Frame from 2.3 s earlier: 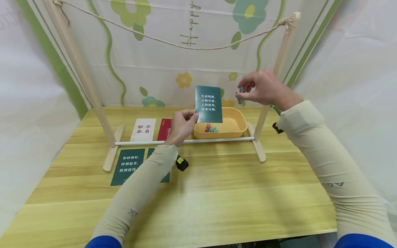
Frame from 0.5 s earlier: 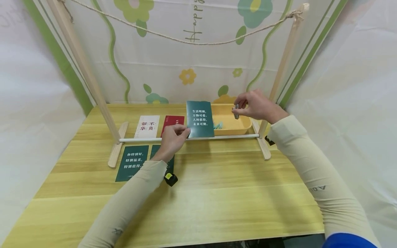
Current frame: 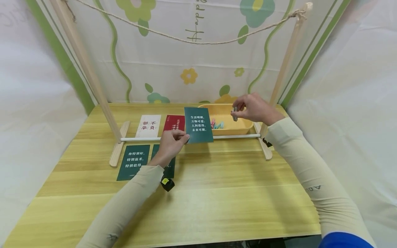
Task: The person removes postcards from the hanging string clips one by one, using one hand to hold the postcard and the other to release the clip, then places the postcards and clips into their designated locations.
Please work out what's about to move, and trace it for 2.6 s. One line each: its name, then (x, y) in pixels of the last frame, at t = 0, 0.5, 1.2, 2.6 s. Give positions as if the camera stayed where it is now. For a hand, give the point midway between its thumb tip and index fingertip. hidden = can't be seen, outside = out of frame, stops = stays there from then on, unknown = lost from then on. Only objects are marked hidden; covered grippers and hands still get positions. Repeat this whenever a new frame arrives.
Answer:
dark green postcard with four lines of white text: (198, 125) (198, 132) (195, 147) (191, 159)
small gray clip: (235, 114) (234, 116) (230, 118) (227, 122)
left hand: (189, 137) (187, 144) (184, 159) (178, 172)
right hand: (233, 112) (232, 115) (229, 116) (224, 121)

